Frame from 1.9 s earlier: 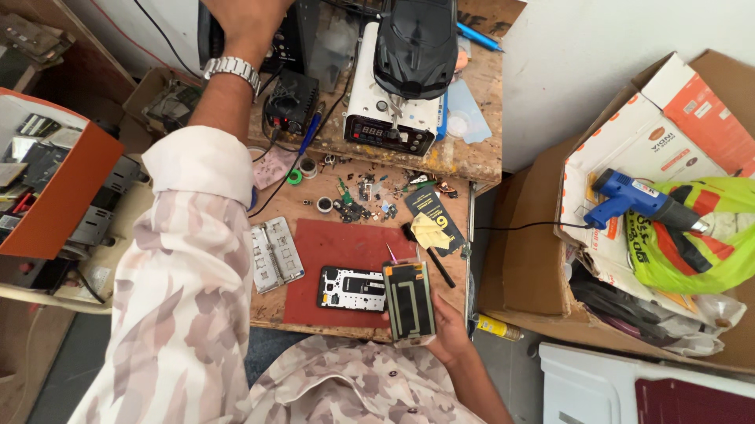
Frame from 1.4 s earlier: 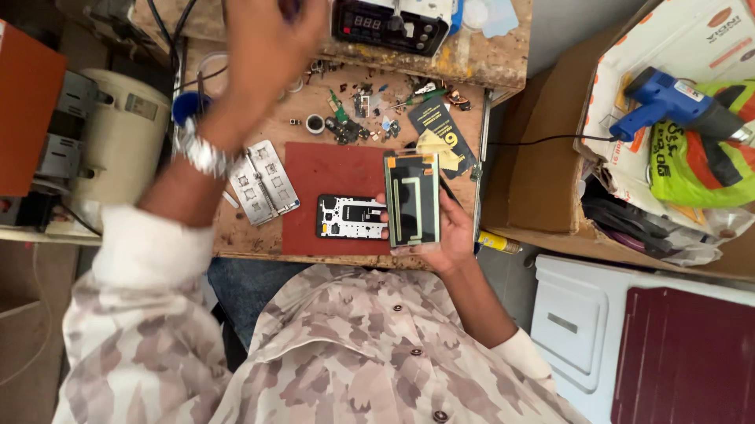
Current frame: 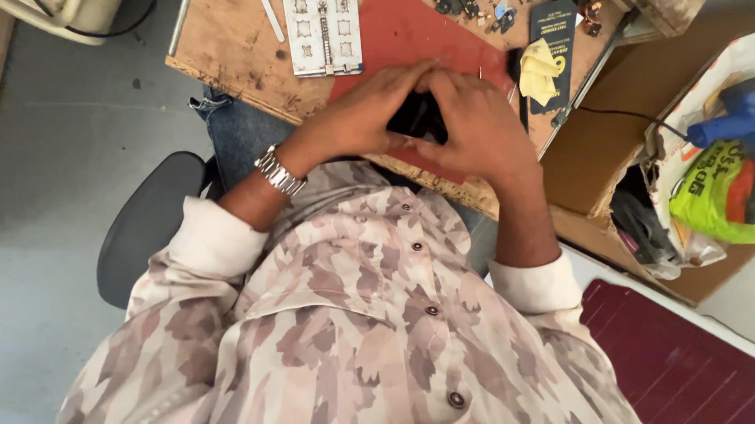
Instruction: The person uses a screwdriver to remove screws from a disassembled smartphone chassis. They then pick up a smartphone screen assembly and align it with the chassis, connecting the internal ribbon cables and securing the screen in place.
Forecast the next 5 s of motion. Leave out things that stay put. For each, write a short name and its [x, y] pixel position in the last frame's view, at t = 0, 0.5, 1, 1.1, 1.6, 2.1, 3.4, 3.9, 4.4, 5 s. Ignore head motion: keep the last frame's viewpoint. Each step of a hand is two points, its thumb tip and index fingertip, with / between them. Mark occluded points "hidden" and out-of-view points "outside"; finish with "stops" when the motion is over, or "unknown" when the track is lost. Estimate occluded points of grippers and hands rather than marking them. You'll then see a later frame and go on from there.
smartphone screen assembly: [418, 117] [385, 71] [404, 87] [400, 88] [402, 93] [404, 93] [414, 105] [413, 101] [415, 102] [417, 105]
left hand: [408, 145]/[435, 57] [386, 122]/[418, 50] [383, 137]/[423, 49] [383, 137]/[424, 49] [380, 137]/[430, 50] [381, 134]/[432, 51] [383, 139]/[433, 67] [385, 135]/[430, 63] [385, 136]/[432, 68] [384, 136]/[434, 68]
right hand: [416, 140]/[427, 80] [423, 131]/[430, 106] [398, 132]/[398, 119] [398, 134]/[397, 123] [399, 138]/[398, 127] [396, 139]/[400, 132] [397, 144]/[398, 126] [396, 145]/[399, 127] [396, 145]/[397, 126] [396, 145]/[396, 121]

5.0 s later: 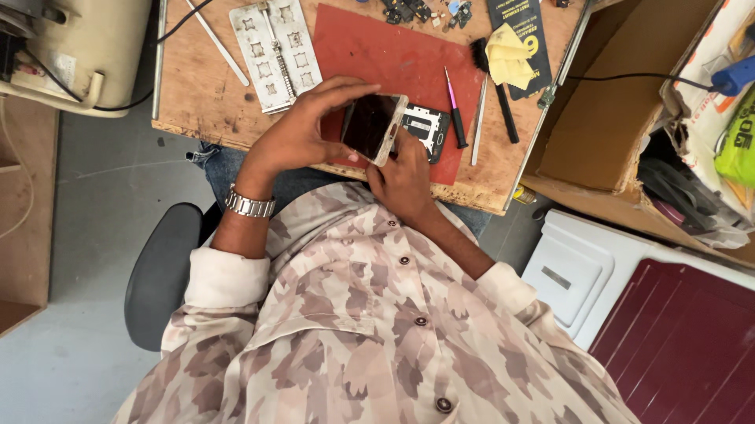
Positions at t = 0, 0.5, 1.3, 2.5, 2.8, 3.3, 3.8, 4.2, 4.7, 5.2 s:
smartphone screen assembly: [374, 127] [373, 128] [371, 126] [376, 129] [375, 130] [351, 123] [332, 123] [333, 124] [360, 135] [341, 127]
left hand: [351, 162]/[380, 89] [352, 163]/[379, 91] [355, 162]/[378, 88] [351, 163]/[383, 93] [350, 164]/[382, 94] [358, 161]/[371, 83] [348, 134]/[362, 83] [358, 128]/[356, 83] [368, 131]/[370, 89] [364, 126]/[363, 91]
right hand: [372, 162]/[364, 142] [373, 165]/[367, 145] [372, 165]/[366, 144] [369, 165]/[368, 142] [369, 166]/[369, 144] [363, 149]/[372, 135] [366, 146]/[367, 143] [379, 161]/[378, 149] [380, 165]/[375, 146] [376, 149]/[380, 130]

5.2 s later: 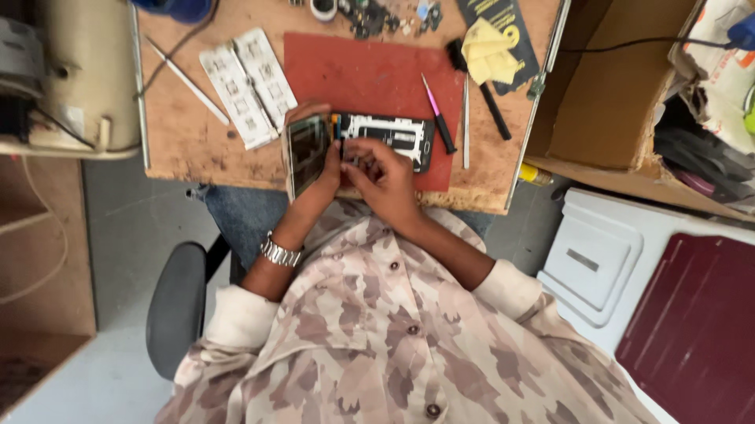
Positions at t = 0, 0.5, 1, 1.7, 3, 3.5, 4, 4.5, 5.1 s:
left hand: [333, 148]/[323, 116] [334, 151]/[320, 108] [338, 151]/[324, 108] [339, 156]/[331, 112] [338, 156]/[336, 115] [337, 156]/[340, 114] stops

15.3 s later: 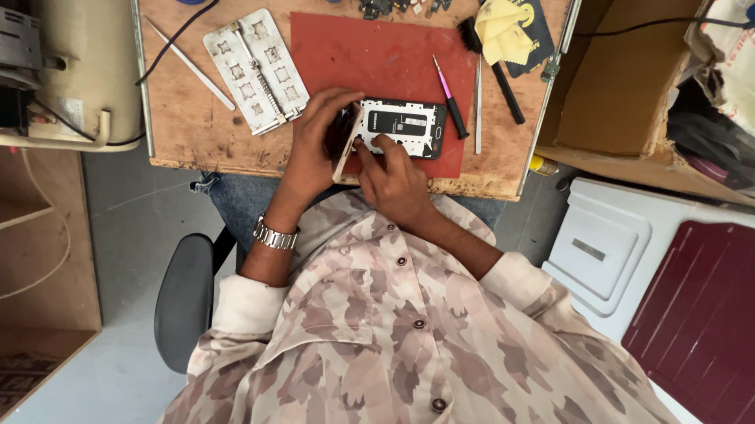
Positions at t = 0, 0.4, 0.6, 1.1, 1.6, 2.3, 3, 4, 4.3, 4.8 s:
smartphone screen assembly: [344, 140] [338, 138] [344, 138] [345, 139] [347, 142] [347, 139] [349, 143] [271, 146] [309, 149] [306, 146]
left hand: [359, 150]/[360, 96] [345, 139]/[356, 90] [353, 145]/[358, 95] [352, 143]/[360, 93] [361, 146]/[361, 95] [359, 147]/[359, 94] [359, 145]/[363, 96] [357, 178]/[320, 101] [375, 199]/[355, 115] [397, 187]/[402, 147]
right hand: [366, 170]/[360, 145] [363, 180]/[363, 160] [365, 176]/[360, 149] [367, 172]/[360, 147] [372, 170]/[361, 143] [368, 181]/[363, 154] [372, 175]/[363, 146] [359, 205]/[375, 177] [374, 218]/[401, 214] [407, 202]/[438, 184]

